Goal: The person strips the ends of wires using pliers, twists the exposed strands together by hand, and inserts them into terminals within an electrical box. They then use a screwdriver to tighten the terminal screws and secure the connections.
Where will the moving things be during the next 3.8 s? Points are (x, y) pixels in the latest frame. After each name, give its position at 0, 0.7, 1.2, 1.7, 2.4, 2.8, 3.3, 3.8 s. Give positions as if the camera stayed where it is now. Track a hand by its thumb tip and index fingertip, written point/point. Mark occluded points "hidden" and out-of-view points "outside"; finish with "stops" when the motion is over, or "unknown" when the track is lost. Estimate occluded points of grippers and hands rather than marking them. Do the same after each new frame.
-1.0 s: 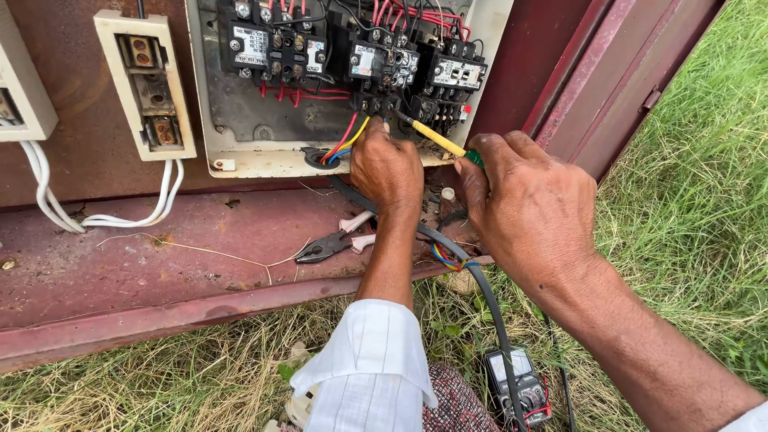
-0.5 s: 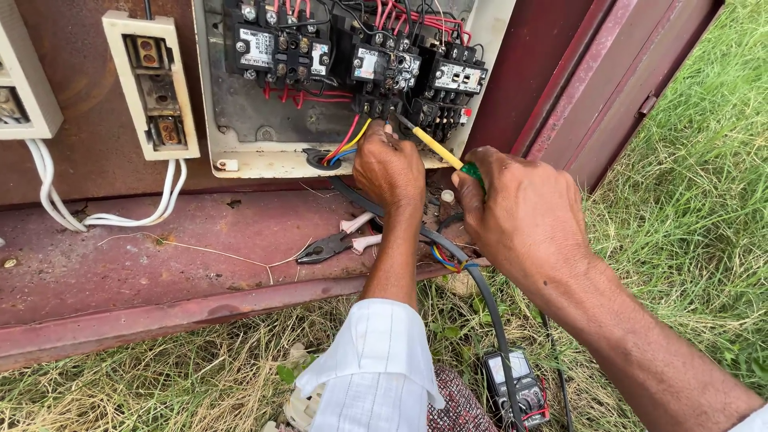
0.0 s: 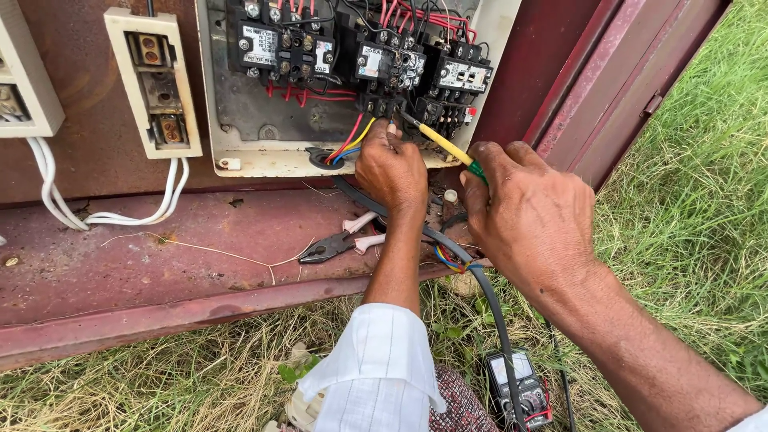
yellow screwdriver with green handle: (457, 154) (457, 158) (458, 161) (437, 191) (444, 187) (426, 179) (420, 168) (423, 165)
right hand: (466, 178)/(480, 159) (464, 181)/(483, 163) (462, 185)/(487, 180) (451, 204)/(444, 211) (460, 189)/(439, 199) (434, 183)/(428, 203) (421, 163)/(419, 192) (428, 164)/(428, 195)

